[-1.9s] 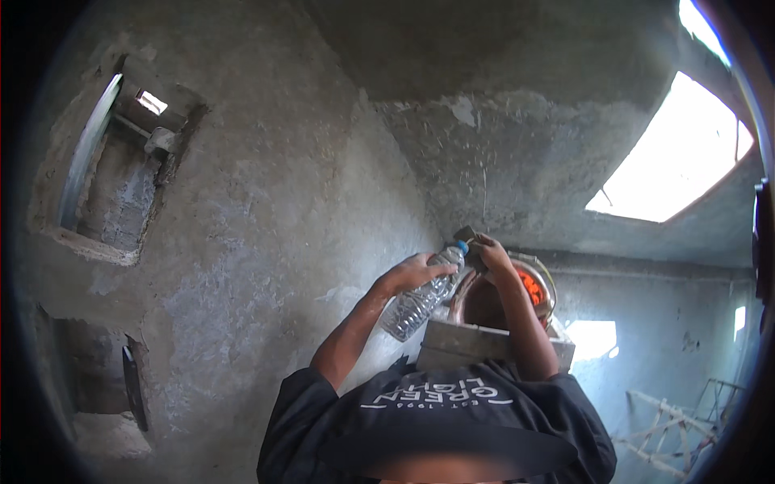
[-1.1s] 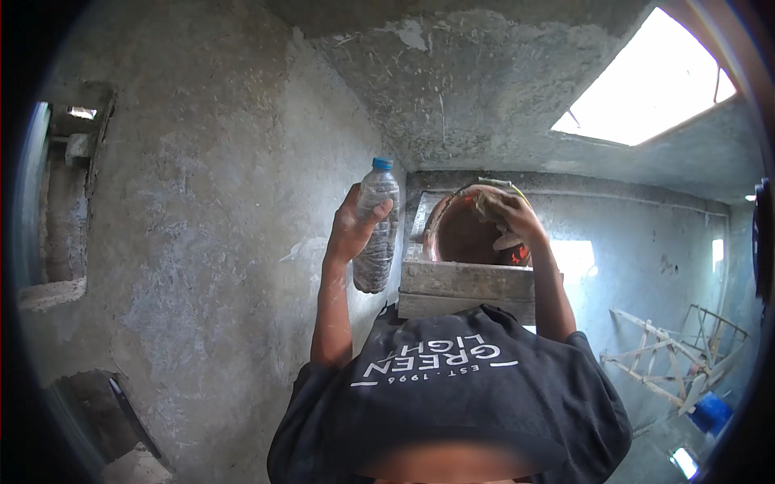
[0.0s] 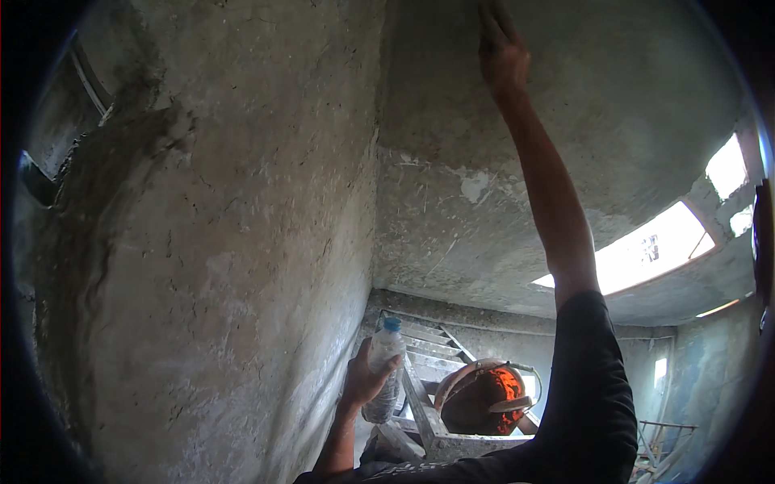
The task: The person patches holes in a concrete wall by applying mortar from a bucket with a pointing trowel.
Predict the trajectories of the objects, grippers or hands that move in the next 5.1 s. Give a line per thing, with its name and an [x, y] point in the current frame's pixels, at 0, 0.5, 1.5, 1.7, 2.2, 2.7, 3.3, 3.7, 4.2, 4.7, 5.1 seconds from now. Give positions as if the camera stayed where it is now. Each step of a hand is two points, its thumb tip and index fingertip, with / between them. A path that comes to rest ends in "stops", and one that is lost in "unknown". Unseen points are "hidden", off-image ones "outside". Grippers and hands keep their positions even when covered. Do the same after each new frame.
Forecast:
clear plastic water bottle with blue cap: [384, 369] [384, 371] [387, 368] [391, 368] [391, 366] [393, 366] [396, 366] [397, 364] [402, 367] [413, 382] [430, 401]
small mortar-stained sponge: [490, 24] [475, 46] [433, 109] [500, 32] [472, 60] [472, 81] [468, 68] [444, 146] [478, 100] [469, 331] [476, 360]
left hand: [400, 359]/[385, 343] [399, 362]/[383, 345] [404, 358]/[387, 344] [408, 360]/[392, 345] [409, 358]/[391, 342] [412, 358]/[394, 340] [412, 360]/[394, 339] [415, 357]/[396, 337] [419, 360]/[403, 344] [437, 371]/[421, 349] [471, 389]/[437, 361]
right hand: [484, 30]/[480, 2] [476, 67]/[467, 38] [437, 120]/[416, 98] [489, 41]/[484, 7] [479, 82]/[460, 52] [472, 101]/[459, 73] [471, 92]/[459, 63] [451, 155]/[432, 134] [475, 121]/[472, 96] [477, 329]/[468, 320] [475, 357]/[465, 347]

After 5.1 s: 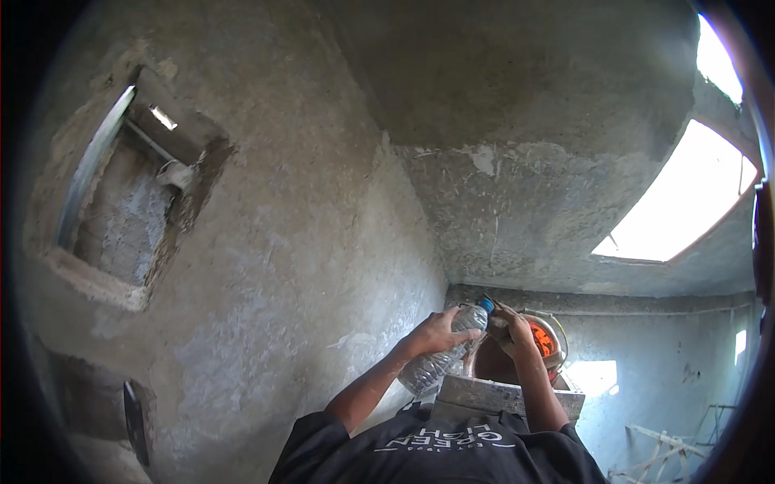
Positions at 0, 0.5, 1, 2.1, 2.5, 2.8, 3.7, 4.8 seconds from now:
clear plastic water bottle with blue cap: [446, 346] [453, 358] [400, 355] [392, 361] [412, 333] [413, 327] [410, 320] [416, 317]
small mortar-stained sponge: [500, 316] [537, 322] [512, 355] [514, 343] [500, 334] [462, 128] [432, 48] [406, 30]
left hand: [479, 332]/[457, 312] [477, 348]/[461, 322] [409, 340]/[393, 323] [398, 349]/[384, 341] [422, 321]/[408, 312] [424, 318]/[411, 310] [420, 310]/[411, 305] [429, 310]/[417, 301]
right hand: [497, 312]/[490, 304] [529, 328]/[528, 318] [504, 357]/[508, 359] [509, 365]/[506, 356] [504, 338]/[497, 334] [455, 124]/[446, 117] [452, 59]/[425, 53] [415, 35]/[394, 18]

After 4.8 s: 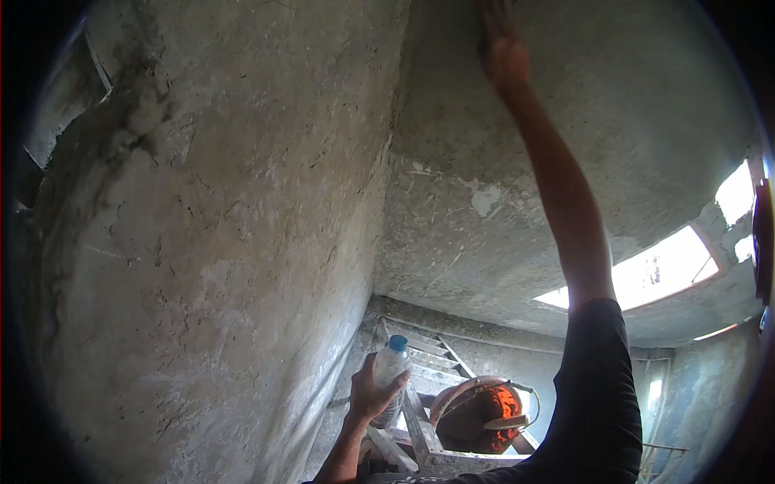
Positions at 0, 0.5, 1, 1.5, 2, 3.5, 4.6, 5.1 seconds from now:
small mortar-stained sponge: [490, 22] [557, 41] [481, 118] [447, 143] [470, 119] [506, 59] [489, 53] [483, 55]
right hand: [496, 33]/[487, 0] [559, 53]/[558, 25] [488, 122]/[470, 108] [449, 155]/[438, 132] [474, 137]/[458, 115] [504, 80]/[493, 46] [489, 86]/[476, 53] [481, 87]/[461, 57]

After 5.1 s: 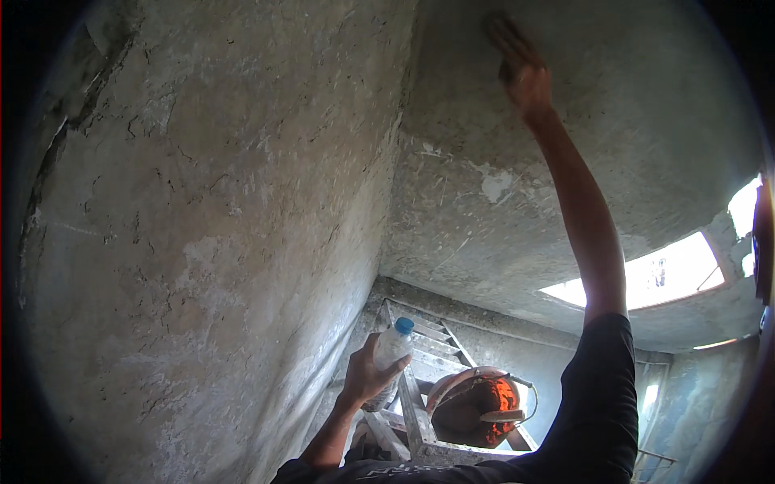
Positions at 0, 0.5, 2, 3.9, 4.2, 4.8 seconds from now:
clear plastic water bottle with blue cap: [389, 362] [387, 361] [408, 407] [375, 375] [369, 369] [369, 370]
small mortar-stained sponge: [504, 35] [490, 93] [467, 349] [525, 278] [480, 81] [465, 42]
left hand: [410, 360]/[389, 338] [410, 357]/[390, 336] [452, 393]/[426, 366] [396, 379]/[379, 356] [392, 371]/[373, 348] [388, 369]/[370, 348]
right hand: [500, 68]/[480, 35] [499, 116]/[486, 88] [469, 348]/[466, 337] [518, 280]/[519, 280] [476, 82]/[465, 67] [472, 60]/[449, 41]

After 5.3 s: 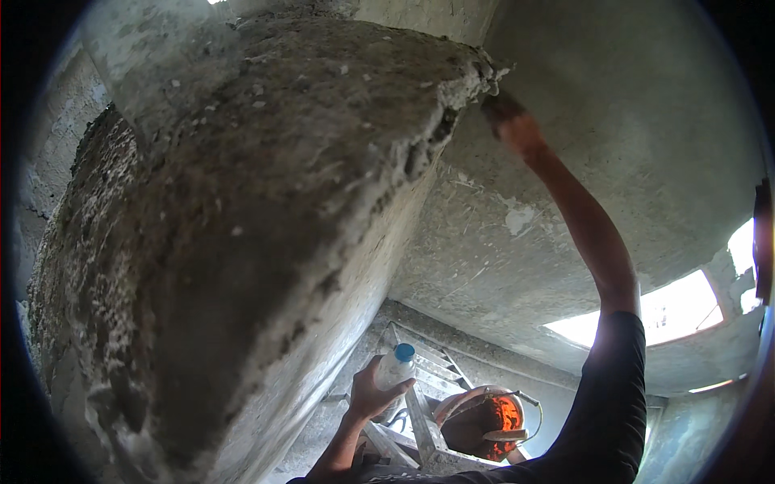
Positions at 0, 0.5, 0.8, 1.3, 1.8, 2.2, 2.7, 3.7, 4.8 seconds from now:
small mortar-stained sponge: [499, 109] [482, 146] [526, 51] [479, 135] [499, 67] [486, 115] [483, 89] [463, 171] [522, 73]
right hand: [498, 128]/[480, 110] [481, 160]/[473, 144] [519, 64]/[510, 38] [489, 155]/[479, 137] [502, 84]/[487, 55] [495, 126]/[496, 104] [483, 106]/[481, 79] [466, 184]/[454, 167] [510, 68]/[512, 39]

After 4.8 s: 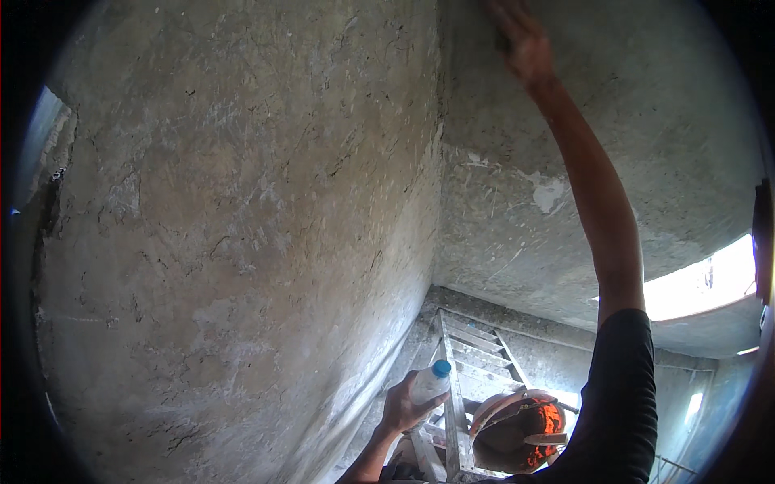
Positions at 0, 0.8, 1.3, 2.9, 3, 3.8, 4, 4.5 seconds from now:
clear plastic water bottle with blue cap: [427, 390] [431, 387] [416, 398] [437, 436] [434, 439] [456, 440] [439, 432] [466, 438]
small mortar-stained sponge: [505, 22] [463, 90] [520, 289] [494, 367] [492, 370] [610, 360] [614, 350] [515, 263]
left hand: [446, 397]/[429, 377] [451, 395]/[434, 372] [438, 402]/[418, 382] [481, 435]/[446, 402] [483, 434]/[449, 402] [472, 440]/[460, 415] [465, 435]/[446, 415] [478, 442]/[468, 427]
right hand: [488, 18]/outside [471, 121]/[453, 97] [521, 287]/[513, 284] [499, 364]/[493, 355] [499, 366]/[493, 360] [594, 355]/[595, 345] [611, 348]/[610, 341] [509, 257]/[509, 255]

